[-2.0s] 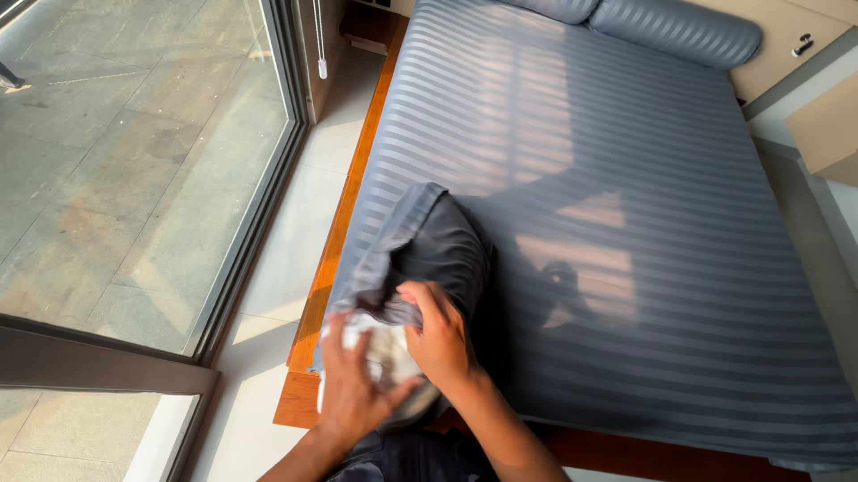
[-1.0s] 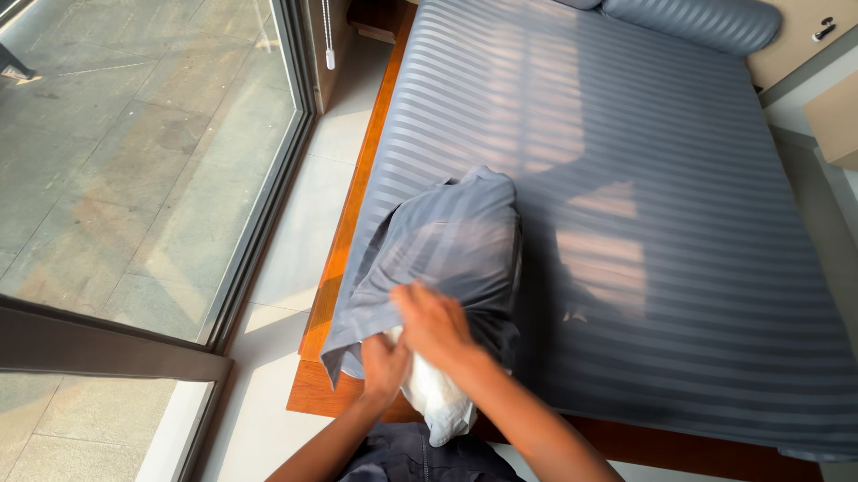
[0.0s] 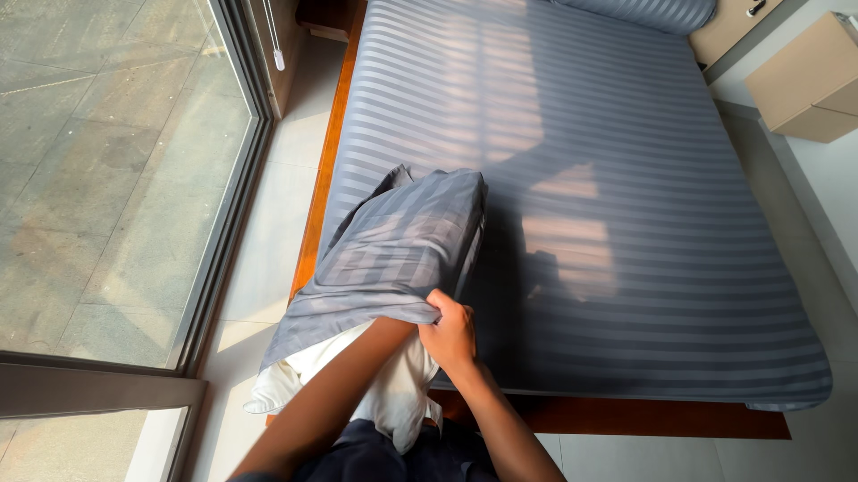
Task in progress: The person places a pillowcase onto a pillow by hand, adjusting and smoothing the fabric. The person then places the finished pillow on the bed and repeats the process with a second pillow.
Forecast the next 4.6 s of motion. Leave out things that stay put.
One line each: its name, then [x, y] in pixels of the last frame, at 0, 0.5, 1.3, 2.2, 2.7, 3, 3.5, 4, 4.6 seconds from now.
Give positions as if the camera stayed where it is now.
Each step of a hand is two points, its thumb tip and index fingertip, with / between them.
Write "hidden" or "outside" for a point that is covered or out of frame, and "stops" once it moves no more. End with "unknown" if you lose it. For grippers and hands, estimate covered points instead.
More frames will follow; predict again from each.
white pillow: [395, 395] [409, 383] [384, 375] [364, 462] outside outside [407, 463] [373, 462] [369, 459]
blue-gray striped pillowcase: [395, 254] [404, 242] [393, 255] [341, 325] [316, 439] [343, 398] [398, 371] [370, 391] [374, 388]
left hand: [446, 282]/[443, 270] [408, 257]/[404, 251] [316, 327]/[297, 315] [258, 431]/[251, 458] outside [211, 424]/[201, 420] [306, 428]/[306, 409] [266, 398]/[255, 384] [227, 399]/[228, 390]
right hand: [422, 305]/[433, 313] [431, 347]/[445, 344] [423, 342]/[451, 322] [452, 358]/[456, 354] [445, 456]/[453, 452] [455, 406]/[458, 391] [510, 397]/[509, 381] [466, 412]/[461, 392] [475, 417]/[474, 393]

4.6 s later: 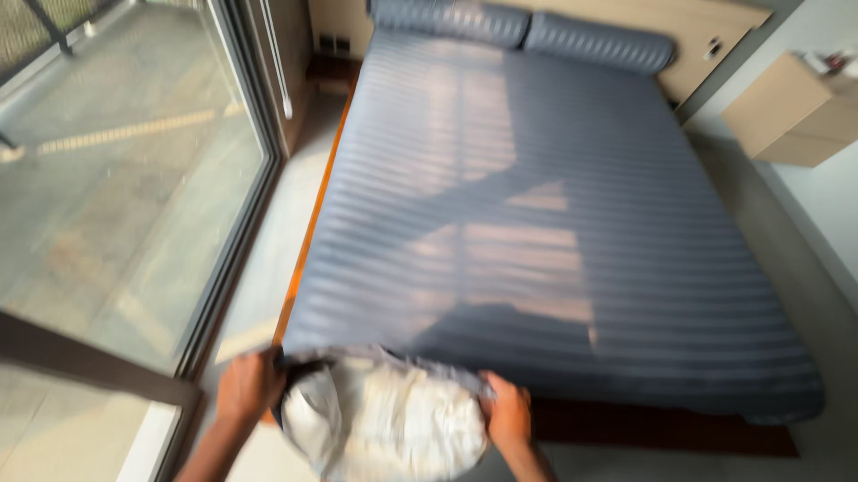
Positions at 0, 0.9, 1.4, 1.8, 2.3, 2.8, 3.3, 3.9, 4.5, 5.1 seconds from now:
white pillow: [389, 422] [410, 417] [401, 415] [381, 398] [416, 399] [420, 405] [423, 408] [472, 426] [420, 449] [421, 444]
blue-gray striped pillowcase: [395, 361] [399, 349] [391, 345] [393, 333] [369, 353] [363, 365] [369, 374] [409, 378] [431, 391] [426, 386]
left hand: [277, 360]/[278, 355] [388, 342]/[413, 346] [377, 333]/[405, 334] [401, 355]/[398, 360] [370, 376]/[361, 367] [344, 391]/[339, 376] [363, 436]/[378, 399] [432, 433]/[437, 403] [451, 417]/[452, 394] [407, 445]/[416, 420]
right hand: [482, 394]/[482, 374] [482, 369]/[480, 358] [461, 362]/[462, 353] [368, 415]/[372, 383] [381, 378]/[401, 350] [353, 393]/[353, 364] [346, 373]/[351, 356] [423, 389]/[428, 381] [470, 429]/[486, 404] [430, 457]/[434, 436]

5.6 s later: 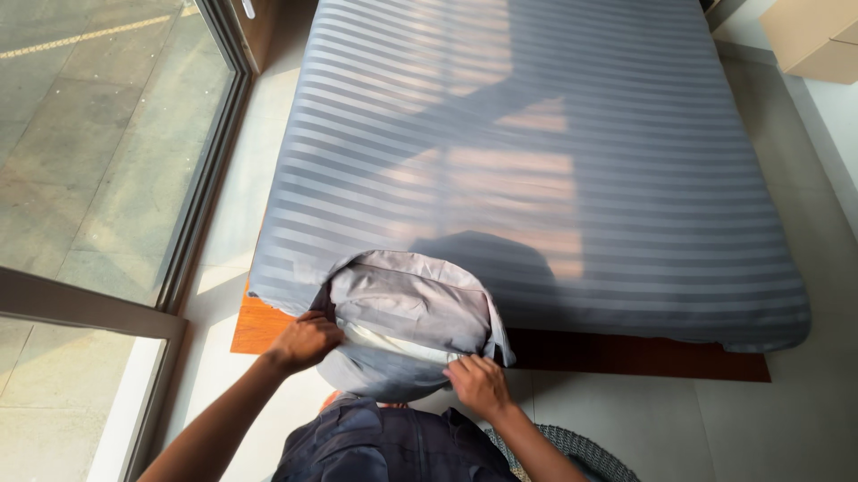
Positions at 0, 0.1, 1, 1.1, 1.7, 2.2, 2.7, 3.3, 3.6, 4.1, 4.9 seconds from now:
blue-gray striped pillowcase: [406, 319] [403, 324] [378, 337] [378, 334] [380, 328] [384, 341] [431, 295] [447, 240] [466, 241] [482, 287] [469, 266]
left hand: [347, 339]/[344, 332] [350, 335]/[344, 334] [337, 311]/[326, 291] [328, 299]/[307, 267] [282, 261]/[274, 266] [292, 310]/[293, 320] [376, 307]/[382, 306] [559, 294]/[546, 288] [480, 284]/[485, 268] [462, 297]/[454, 268] [382, 256]/[347, 272]
right hand: [442, 371]/[452, 374] [446, 350]/[455, 358] [437, 325]/[450, 328] [440, 321]/[454, 308] [491, 307]/[498, 308] [528, 312]/[514, 318] [555, 279]/[531, 266] [515, 276]/[493, 271] [496, 306]/[481, 308] [584, 313]/[597, 309] [474, 273]/[483, 256]

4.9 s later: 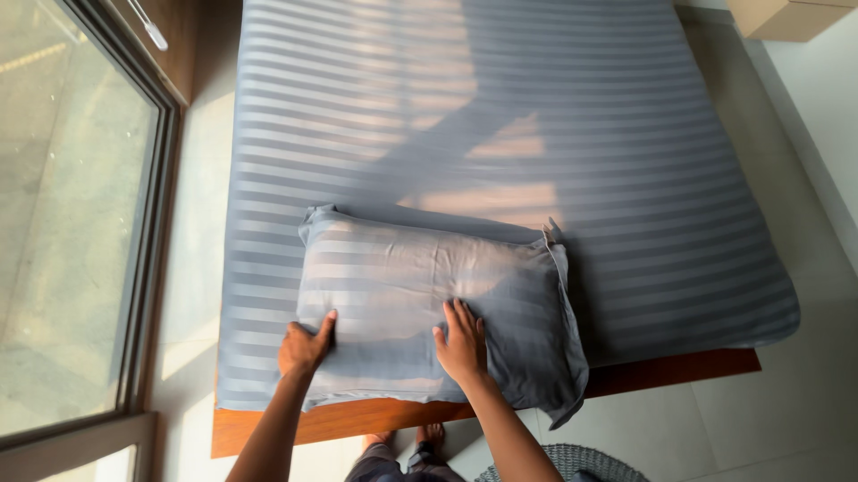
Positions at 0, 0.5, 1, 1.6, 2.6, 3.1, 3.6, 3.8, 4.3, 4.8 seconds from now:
blue-gray striped pillowcase: [432, 315] [409, 294] [491, 394] outside outside outside outside outside [830, 59] [806, 41]
left hand: [335, 317]/[301, 336] [382, 339]/[358, 359] [474, 360]/[481, 321] outside/[634, 460] outside outside [820, 156]/[820, 151] [825, 115]/[827, 108] [787, 44]/[788, 37] [760, 25]/[756, 22]
right hand: [436, 327]/[445, 305] [441, 308]/[446, 330] [513, 407]/[537, 404] outside outside outside outside outside [840, 53]/[837, 58] [809, 42]/[811, 52]

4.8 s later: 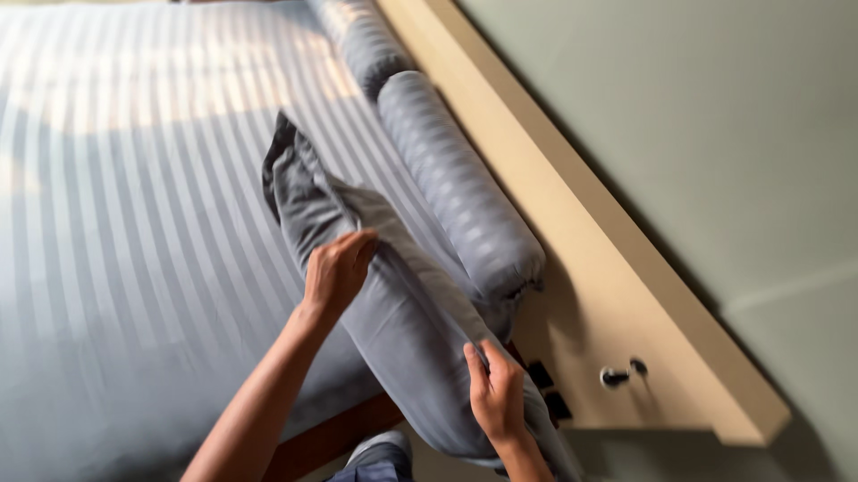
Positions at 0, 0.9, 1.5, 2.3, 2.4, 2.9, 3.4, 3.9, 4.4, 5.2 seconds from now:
blue-gray striped pillowcase: [402, 321] [384, 317] [383, 301] [380, 303] [377, 297] [419, 288] [410, 285] [410, 285] hidden hidden
left hand: [377, 243]/[375, 234] [404, 225]/[409, 218] [316, 327]/[319, 341] [308, 326]/[299, 318] [337, 331]/[318, 313] [360, 429]/[339, 397] [239, 464]/[241, 436] outside outside unknown
right hand: [470, 345]/[475, 370] [448, 321]/[451, 340] [383, 335]/[417, 294] [406, 343]/[435, 315] [398, 341]/[424, 308] [392, 379]/[397, 340] [356, 413]/[352, 387] outside outside unknown

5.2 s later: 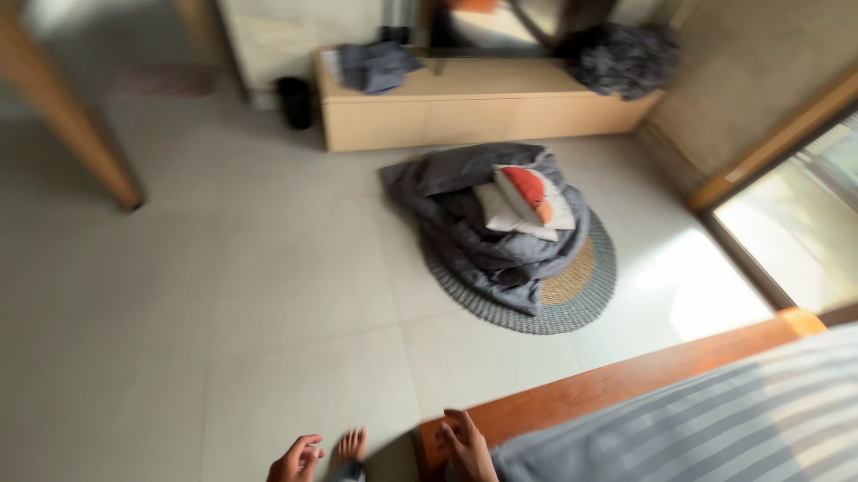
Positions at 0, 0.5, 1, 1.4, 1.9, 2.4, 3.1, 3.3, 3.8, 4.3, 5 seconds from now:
dark gray pillow: [469, 166] [469, 166] [469, 166] [469, 166] [469, 166] [503, 166] [500, 158] [504, 151] [497, 172] [528, 193] [494, 246]
left hand: [322, 435]/[326, 424] [393, 251]/[398, 252] [455, 183]/[457, 187] [499, 141]/[500, 144] [507, 150]/[509, 148] [499, 152]/[500, 147] [500, 132]/[494, 138] [505, 137]/[499, 144] [491, 149]/[488, 155] [570, 162]/[566, 170] [531, 193]/[545, 188]
right hand: [442, 422]/[444, 412] [472, 300]/[473, 302] [504, 195]/[504, 199] [528, 161]/[528, 165] [550, 159]/[558, 169] [551, 168]/[549, 173] [482, 147]/[486, 149] [511, 132]/[523, 141] [520, 138]/[517, 146] [545, 168]/[537, 177] [501, 249]/[508, 246]

